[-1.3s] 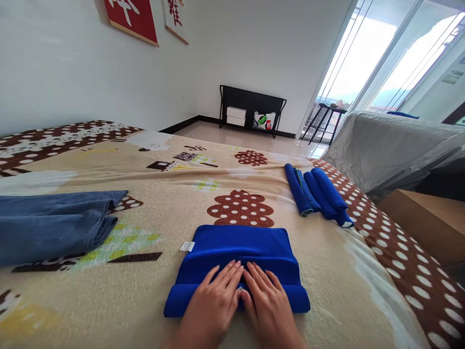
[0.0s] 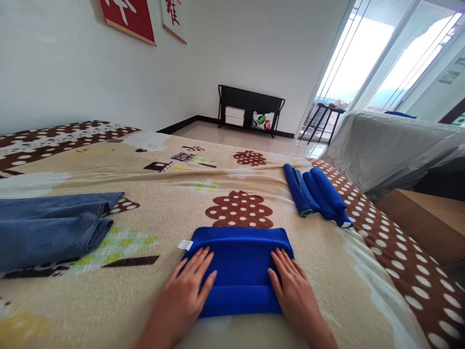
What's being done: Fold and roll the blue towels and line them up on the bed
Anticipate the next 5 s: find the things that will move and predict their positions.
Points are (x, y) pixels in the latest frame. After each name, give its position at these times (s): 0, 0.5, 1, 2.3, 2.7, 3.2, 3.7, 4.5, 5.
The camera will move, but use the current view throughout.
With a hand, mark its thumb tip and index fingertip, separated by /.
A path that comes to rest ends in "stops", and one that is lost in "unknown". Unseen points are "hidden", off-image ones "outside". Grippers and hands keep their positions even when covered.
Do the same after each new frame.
bright blue towel: (238, 270) (238, 268) (240, 272) (240, 275) (240, 273) (240, 271) (242, 271) (238, 273) (239, 284)
left hand: (215, 276)/(218, 253) (235, 275)/(243, 256) (190, 296)/(202, 276) (203, 285)/(206, 265) (216, 270)/(219, 248) (224, 261)/(226, 241) (233, 264)/(240, 246) (180, 309)/(202, 287) (185, 294)/(203, 284)
right hand: (268, 273)/(269, 253) (250, 277)/(244, 257) (297, 287)/(291, 269) (278, 290)/(277, 269) (278, 271)/(278, 252) (268, 264)/(267, 245) (257, 266)/(255, 244) (293, 314)/(282, 290) (298, 306)/(283, 287)

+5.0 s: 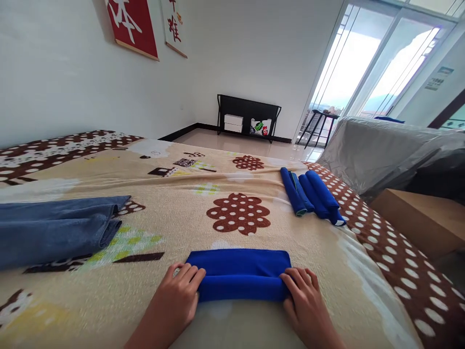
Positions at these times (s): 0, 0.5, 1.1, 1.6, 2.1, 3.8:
bright blue towel: (238, 275) (238, 271) (236, 269) (235, 275) (236, 270) (261, 261)
left hand: (189, 284)/(206, 276) (217, 293)/(221, 259) (195, 283)/(214, 264) (223, 294)/(242, 264) (209, 285)/(212, 259) (243, 321)/(249, 280)
right hand: (292, 294)/(278, 277) (269, 289)/(271, 258) (286, 284)/(271, 266) (256, 291)/(243, 260) (273, 279)/(268, 257) (244, 253)/(234, 235)

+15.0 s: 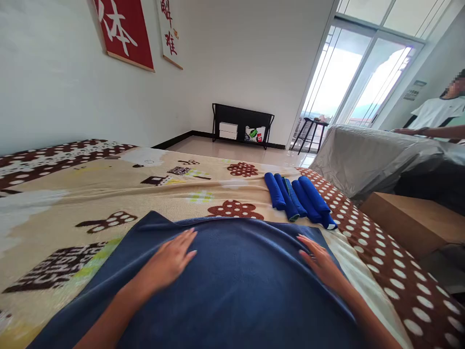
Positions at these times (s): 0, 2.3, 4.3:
large gray-blue towel: (225, 286) (229, 264) (223, 268)
left hand: (187, 252)/(189, 235) (276, 224)/(276, 217) (304, 245)/(304, 232)

